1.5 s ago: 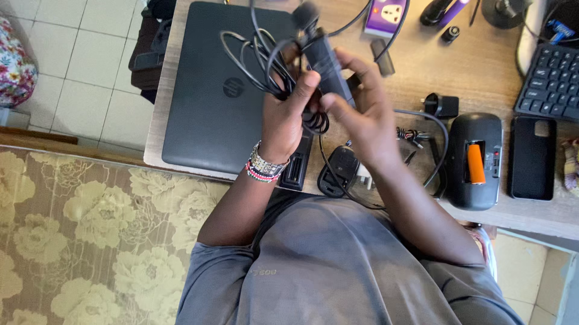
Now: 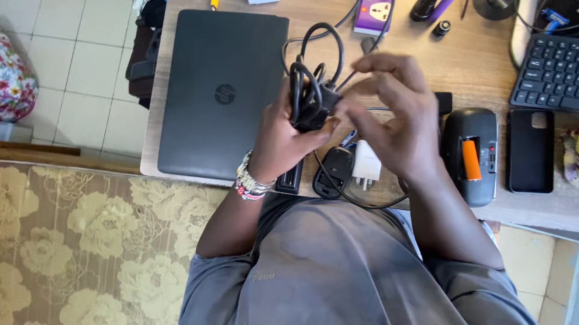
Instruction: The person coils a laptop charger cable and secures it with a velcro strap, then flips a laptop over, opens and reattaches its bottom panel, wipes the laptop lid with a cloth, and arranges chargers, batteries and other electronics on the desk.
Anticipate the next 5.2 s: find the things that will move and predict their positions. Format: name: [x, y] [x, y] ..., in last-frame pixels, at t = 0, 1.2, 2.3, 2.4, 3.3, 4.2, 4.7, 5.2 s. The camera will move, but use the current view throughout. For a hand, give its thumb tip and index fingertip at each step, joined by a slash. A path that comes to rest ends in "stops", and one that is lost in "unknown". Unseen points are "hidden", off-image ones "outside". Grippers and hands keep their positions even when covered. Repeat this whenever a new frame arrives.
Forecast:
black laptop charger brick with cable and strap: [314, 101] [330, 139] [284, 137] [286, 136] [175, 113] [148, 117] [219, 120] [230, 107]
black power cord with plug: [348, 199] [348, 199] [348, 199] [348, 199] [348, 199] [348, 199] [309, 162] [269, 124]
left hand: [335, 123]/[315, 87] [329, 163]/[326, 102] [281, 140]/[310, 76] [289, 139]/[315, 74] [148, 105]/[177, 77] [117, 111]/[133, 82] [209, 111]/[213, 72] [220, 94]/[228, 64]
right hand: [348, 110]/[357, 95] [371, 75]/[372, 64] [316, 141]/[314, 128] [314, 141]/[311, 126] [397, 61]/[389, 72] [351, 148]/[349, 139] unknown

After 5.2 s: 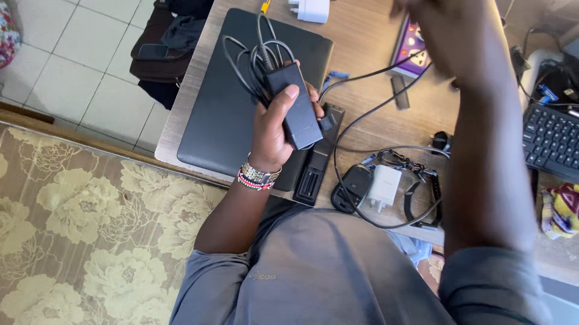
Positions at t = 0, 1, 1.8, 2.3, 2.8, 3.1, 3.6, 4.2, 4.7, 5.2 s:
black laptop charger brick with cable and strap: [293, 104] [338, 109] [350, 127] [344, 120] [321, 114] [296, 99] [293, 99] [339, 124] [352, 136] [342, 129]
black power cord with plug: [348, 126] [365, 171] [362, 184] [365, 180] [357, 172] [337, 161] [366, 168] [365, 160] [384, 146] [383, 111]
left hand: [293, 90]/[299, 64] [339, 96]/[346, 96] [371, 155]/[366, 104] [363, 142]/[351, 97] [328, 114]/[322, 81] [293, 84]/[298, 58] [302, 91]/[286, 54] [356, 131]/[343, 103] [362, 173]/[367, 117] [355, 138]/[350, 98]
right hand: outside/[409, 9] [369, 188]/[349, 157] [359, 133]/[368, 107] [362, 123]/[368, 105] [356, 158]/[376, 136] [349, 182]/[334, 159] [375, 179]/[376, 165] [352, 170]/[363, 154] [363, 155]/[377, 135] [394, 131]/[403, 133]

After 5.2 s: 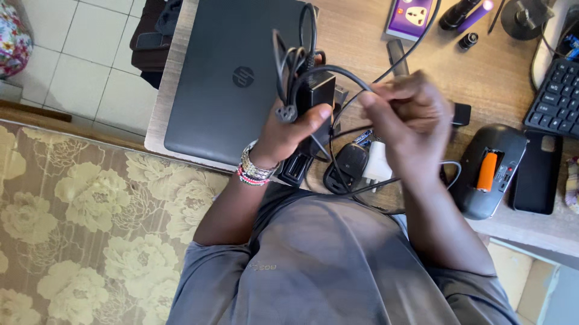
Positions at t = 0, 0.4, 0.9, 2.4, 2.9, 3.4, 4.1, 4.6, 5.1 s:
black laptop charger brick with cable and strap: [315, 104] [309, 113] [315, 110] [285, 106] [270, 88] [242, 53] [332, 105] [340, 101] [325, 109]
black power cord with plug: [348, 79] [332, 81] [319, 81] [269, 55] [274, 117] [285, 100] [340, 119] [344, 101] [320, 66]
left hand: [327, 112]/[324, 68] [327, 130]/[332, 78] [331, 128]/[330, 79] [287, 112]/[291, 62] [266, 82]/[262, 40] [264, 57]/[258, 38] [343, 146]/[349, 105] [352, 138]/[346, 65] [321, 116]/[335, 65]
right hand: [369, 101]/[380, 103] [356, 101]/[358, 84] [350, 119]/[334, 91] [338, 127]/[337, 115] [318, 146]/[330, 114] [326, 194]/[312, 175] [347, 125]/[363, 106] [368, 104]/[378, 100] [372, 117]/[388, 83]

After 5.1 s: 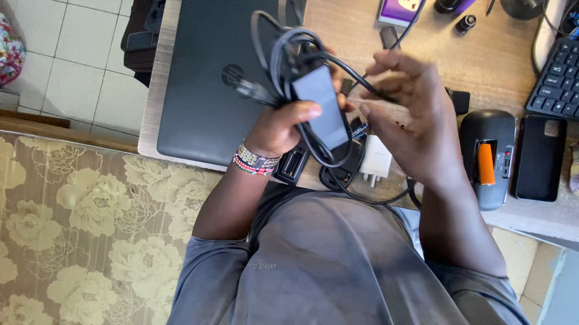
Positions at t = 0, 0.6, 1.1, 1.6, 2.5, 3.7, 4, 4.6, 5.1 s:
black laptop charger brick with cable and strap: [318, 104] [339, 111] [316, 103] [288, 101] [302, 114] [298, 61] [234, 49] [146, 46] [283, 66]
black power cord with plug: [312, 59] [329, 82] [290, 76] [260, 50] [262, 67] [265, 83] [189, 102] [151, 72] [287, 97]
left hand: [315, 111]/[328, 57] [348, 148]/[352, 123] [329, 126]/[329, 71] [290, 113]/[284, 58] [300, 128]/[302, 78] [316, 78]/[316, 54] [237, 65]/[197, 23] [146, 35]/[140, 27] [298, 82]/[302, 56]
right hand: [368, 110]/[383, 73] [363, 93]/[364, 87] [375, 109]/[381, 69] [370, 139]/[367, 91] [352, 132]/[339, 111] [351, 186]/[347, 174] [439, 113]/[435, 66] [388, 151]/[360, 138] [293, 100]/[292, 79]

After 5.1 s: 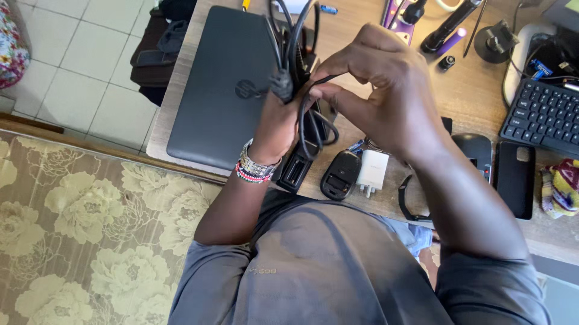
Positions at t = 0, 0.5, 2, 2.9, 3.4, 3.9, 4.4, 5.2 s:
black laptop charger brick with cable and strap: [299, 77] [326, 97] [331, 96] [313, 76] [312, 75] [318, 78] [299, 83] [220, 42]
black power cord with plug: [305, 99] [317, 87] [302, 75] [265, 54] [264, 55] [266, 57] [240, 49] [193, 46]
left hand: [313, 90]/[315, 71] [340, 125]/[345, 109] [341, 124]/[340, 91] [317, 79]/[313, 47] [323, 83]/[321, 54] [331, 86]/[329, 54] [292, 80]/[300, 41] [228, 34]/[218, 20]
right hand: [316, 95]/[319, 77] [331, 81]/[337, 65] [367, 75]/[359, 47] [411, 15]/outside [392, 9]/outside outside [448, 28]/[436, 6] [408, 137]/[408, 125]

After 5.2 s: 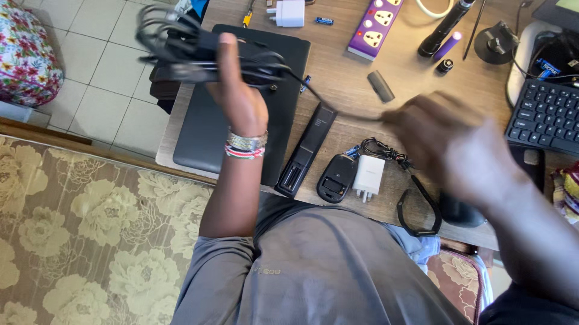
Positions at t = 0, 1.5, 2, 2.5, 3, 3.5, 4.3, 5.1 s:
black laptop charger brick with cable and strap: [222, 56] [335, 123] [319, 117] [323, 117] [305, 132] [297, 157] [311, 152] [285, 100]
black power cord with plug: [194, 59] [315, 94] [288, 79] [291, 94] [271, 95] [279, 112] [287, 115] [265, 99]
left hand: [228, 49]/[220, 38] [329, 129]/[348, 99] [313, 116]/[332, 86] [332, 127]/[333, 95] [290, 128]/[318, 104] [274, 139]/[319, 134] [294, 138]/[329, 112] [312, 112]/[304, 89]
right hand: [392, 129]/[390, 118] [346, 87]/[351, 71] [351, 94]/[372, 70] [318, 156]/[337, 92] [329, 160]/[330, 107] [358, 149]/[357, 144] [358, 137]/[366, 128] [359, 152]/[362, 137]

